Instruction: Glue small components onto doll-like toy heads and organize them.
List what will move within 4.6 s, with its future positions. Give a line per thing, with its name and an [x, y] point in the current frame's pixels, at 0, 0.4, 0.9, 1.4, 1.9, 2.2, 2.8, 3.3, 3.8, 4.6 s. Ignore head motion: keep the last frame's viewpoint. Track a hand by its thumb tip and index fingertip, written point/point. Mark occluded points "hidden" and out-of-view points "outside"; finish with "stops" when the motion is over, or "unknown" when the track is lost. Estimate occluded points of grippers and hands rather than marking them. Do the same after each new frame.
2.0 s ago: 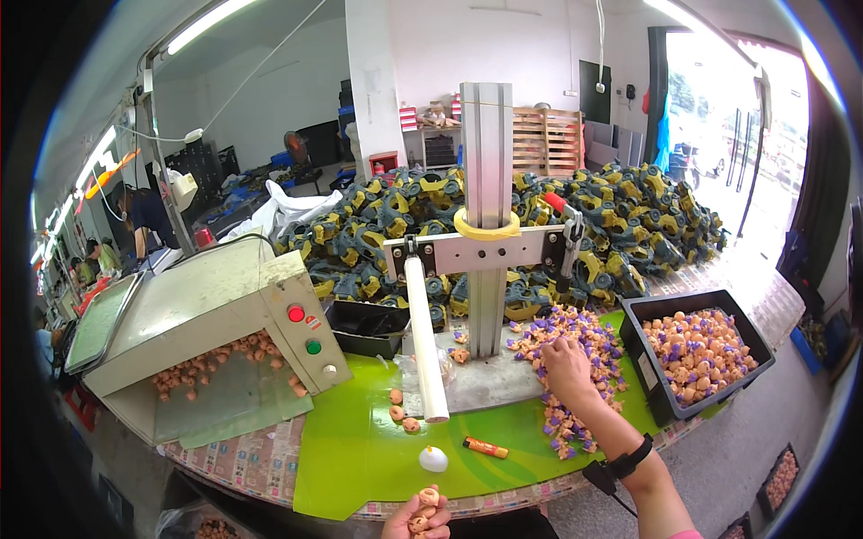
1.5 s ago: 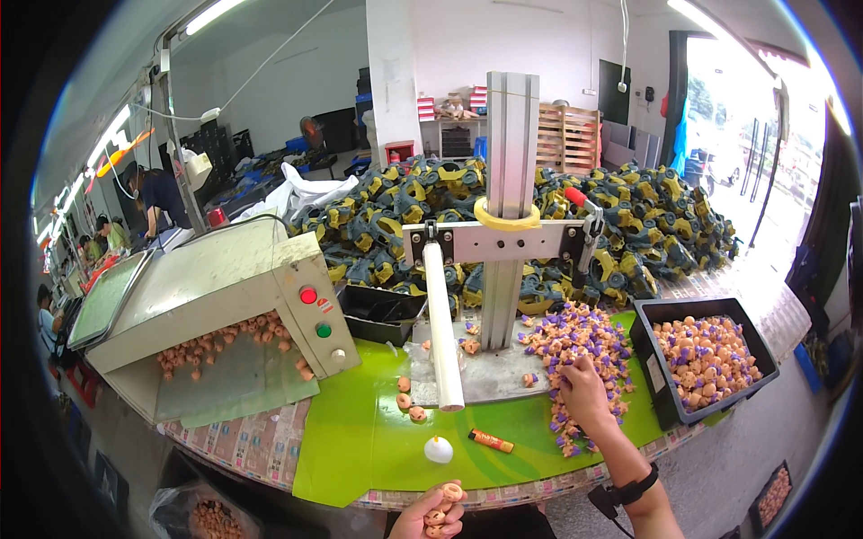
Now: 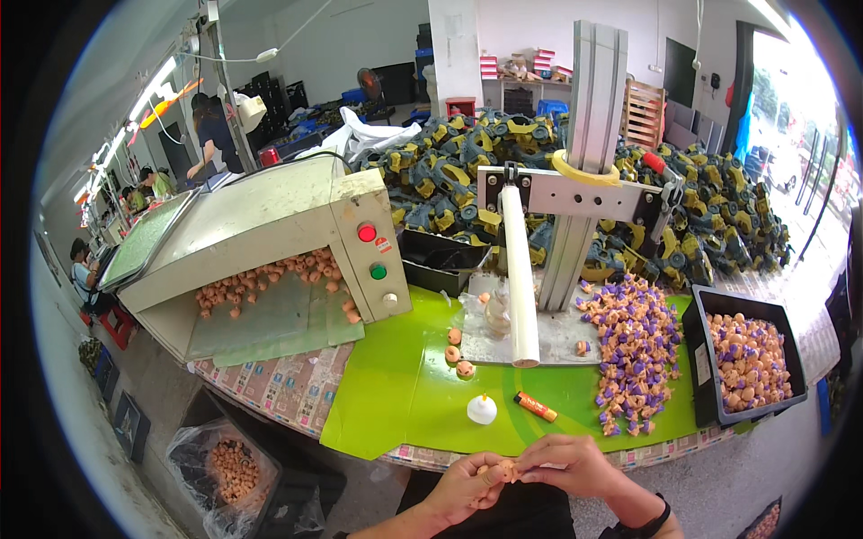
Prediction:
white glue bottle: [481, 410] [481, 410] [481, 410] [481, 410] [481, 410] [481, 410] [481, 410] [481, 410] [481, 410] [520, 432]
white press lever: [519, 276] [519, 276] [514, 67] [510, 131] [510, 131] [510, 131] [510, 131] [512, 91] [511, 269] [521, 270]
handful of peach doll heads: [484, 476] [475, 487] [425, 481] [374, 450] [356, 411] [424, 360] hidden hidden [444, 360] [437, 443]
peach doll head: [506, 470] [500, 464] [444, 450] [389, 421] [375, 381] [450, 334] [496, 312] [507, 311] hidden hidden
peach doll head with purple tip: hidden hidden [513, 314] [503, 310] [723, 315] [736, 347] hidden hidden hidden hidden
small purple and peach component: [516, 472] [509, 464] [445, 433] [384, 405] [370, 366] [441, 325] [489, 305] [503, 305] hidden hidden
left hand: [500, 468]/[510, 469] [491, 456]/[499, 463] [439, 445]/[449, 454] [376, 416]/[389, 421] [370, 382]/[381, 381] [442, 338]/[449, 340] [500, 313]/[493, 304] [506, 312]/[498, 303] [456, 336]/[462, 332] [444, 416]/[451, 408]
right hand: [528, 478]/[519, 468] [520, 467]/[512, 454] [490, 167]/[486, 108] [518, 331]/[508, 317] [710, 334]/[712, 319] [724, 365]/[724, 357] [580, 353]/[578, 339] [489, 118]/[542, 92] [489, 364]/[516, 290] [504, 444]/[519, 413]

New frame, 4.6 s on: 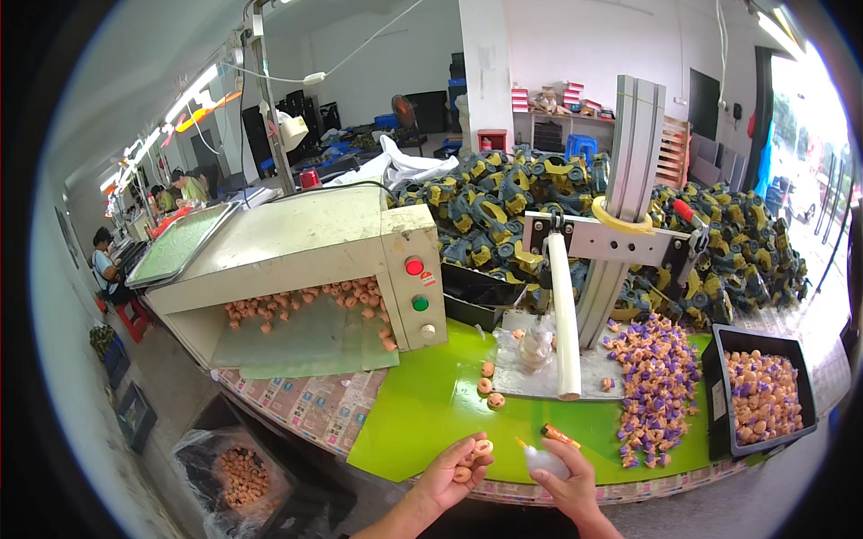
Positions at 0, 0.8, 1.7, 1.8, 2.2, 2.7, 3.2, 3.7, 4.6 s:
white glue bottle: [545, 464] [555, 472] [563, 465] [550, 452] [516, 442] stops
handful of peach doll heads: [462, 472] [481, 485] [479, 483] [477, 484] [458, 485] [473, 493] hidden hidden [429, 488]
peach doll head: [483, 447] [502, 456] [498, 453] [498, 451] [476, 456] [496, 465] [514, 476] [517, 480] [447, 459]
small purple and peach component: [607, 384] [607, 384] [607, 384] [607, 384] [607, 384] [600, 390] [527, 477] [528, 480] [442, 446]
left hand: [472, 447]/[479, 439] [492, 462]/[500, 450] [492, 461]/[495, 445] [492, 464]/[493, 445] [471, 463]/[475, 448] [488, 470]/[493, 455] [510, 484]/[516, 468] [517, 489]/[518, 479] [441, 456]/[449, 455]
right hand: [528, 475]/[544, 446] [538, 479]/[558, 465] [543, 470]/[564, 458] [535, 461]/[554, 446] [520, 453]/[534, 419] [599, 402]/[595, 395] [530, 481]/[535, 470] [533, 478]/[534, 472] [583, 240]/[582, 220]

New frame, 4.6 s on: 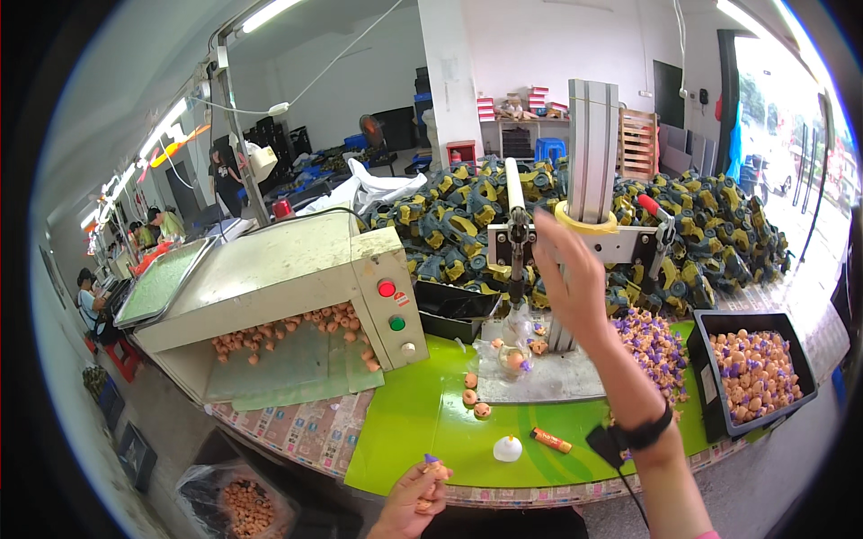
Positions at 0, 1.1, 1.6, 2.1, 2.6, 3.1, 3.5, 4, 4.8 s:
white glue bottle: [507, 449] [507, 449] [507, 449] [507, 449] [507, 449] [507, 449] [507, 449] [503, 449] [546, 476]
white press lever: [514, 189] [514, 189] [514, 189] [514, 189] [514, 189] [530, 286] [526, 322] stops
handful of peach doll heads: [425, 501] [447, 432] [450, 407] hidden hidden hidden [455, 411] [443, 475] [473, 484]
peach doll head: [438, 472] [461, 400] [470, 381] [509, 356] [510, 355] [505, 356] hidden hidden hidden
small purple and peach component: [430, 459] [460, 391] [467, 368] [501, 351] hidden hidden hidden hidden hidden
left hand: [432, 469]/[440, 467] [457, 402]/[459, 397] [473, 381]/[473, 380] [512, 357]/[505, 351] [515, 360]/[506, 352] [508, 364]/[501, 358] [456, 401]/[459, 397] [435, 472]/[443, 464] [464, 474]/[482, 465]
right hand: [544, 246]/[541, 226] [519, 424]/[509, 413] [732, 394]/[736, 383] [734, 357]/[738, 347] [531, 287]/[539, 251] [473, 301]/[470, 293] [490, 408]/[490, 340] [494, 461]/[507, 431] [528, 487]/[550, 469]

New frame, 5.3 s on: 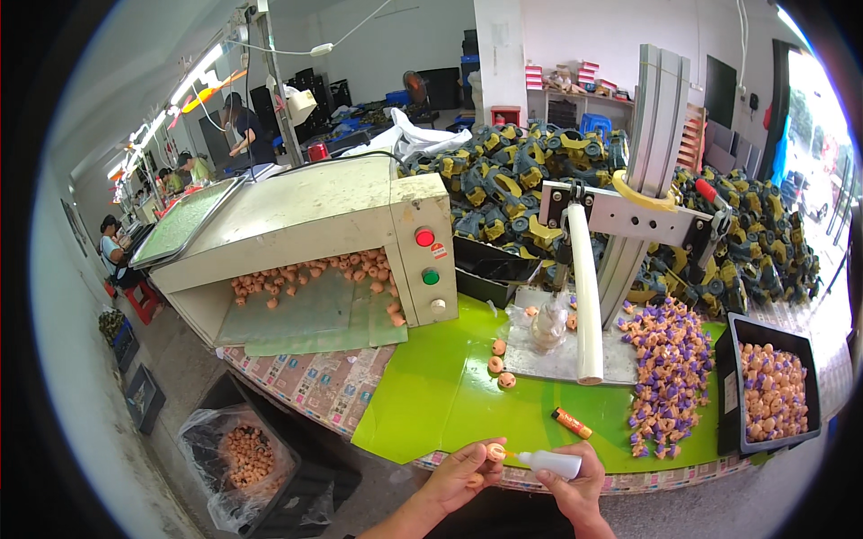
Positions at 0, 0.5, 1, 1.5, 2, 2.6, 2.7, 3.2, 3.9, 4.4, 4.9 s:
white glue bottle: [554, 464] [552, 464] [559, 469] [526, 432] stops
white press lever: [585, 292] [585, 292] [585, 292] [585, 292] [585, 292] [585, 292] [585, 292] [585, 292] [585, 292] [585, 292] [610, 159]
handful of peach doll heads: [487, 462] [487, 462] [486, 462] [488, 452] [470, 465] [486, 473] [500, 470] [512, 468] [519, 477] [516, 476] [492, 462]
small purple and peach component: hidden hidden hidden hidden hidden [629, 362] [628, 370] [533, 470] [534, 477] [533, 473] [503, 447]
left hand: [477, 447]/[501, 443] [477, 447]/[502, 444] [474, 447]/[497, 443] [478, 453]/[490, 436] [460, 453]/[479, 443] [479, 467]/[495, 455] [492, 468]/[504, 457] [507, 472]/[517, 452] [520, 484]/[526, 468] [517, 482]/[523, 471] [490, 463]/[495, 458]
right hand: [535, 473]/[554, 460] [533, 472]/[551, 460] [538, 475]/[561, 464] [517, 442]/[533, 423] [647, 376]/[645, 361] [632, 360]/[631, 353] [626, 376]/[628, 365] [538, 477]/[536, 461] [544, 481]/[536, 469] [537, 478]/[533, 461] [565, 259]/[564, 202]

